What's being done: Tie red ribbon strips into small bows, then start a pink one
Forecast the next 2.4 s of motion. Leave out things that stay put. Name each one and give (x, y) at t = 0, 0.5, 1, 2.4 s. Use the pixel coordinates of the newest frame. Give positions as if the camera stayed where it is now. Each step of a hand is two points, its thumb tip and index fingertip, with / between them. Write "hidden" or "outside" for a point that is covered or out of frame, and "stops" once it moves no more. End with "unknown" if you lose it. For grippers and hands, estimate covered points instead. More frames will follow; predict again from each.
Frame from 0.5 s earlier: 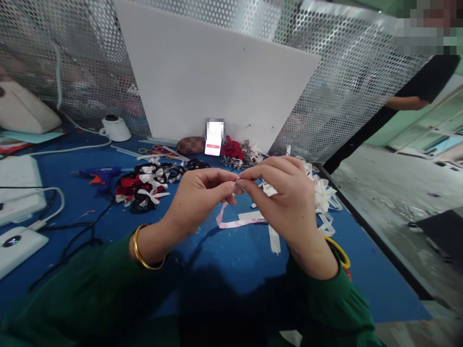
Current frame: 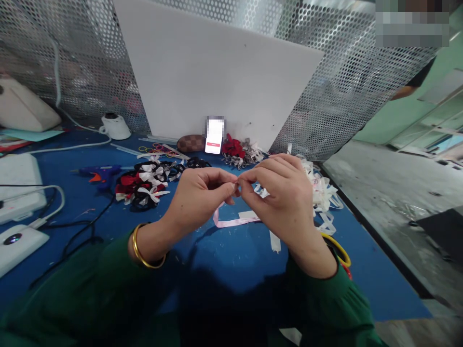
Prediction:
pink ribbon strip: (217, 222) (216, 222) (217, 222) (248, 203)
left hand: (239, 187)/(241, 189) (237, 186)/(239, 189) (240, 188)/(241, 189) (238, 177)/(237, 182)
right hand: (247, 177)/(243, 188) (243, 178)/(241, 186) (247, 174)/(246, 187) (246, 178)/(253, 188)

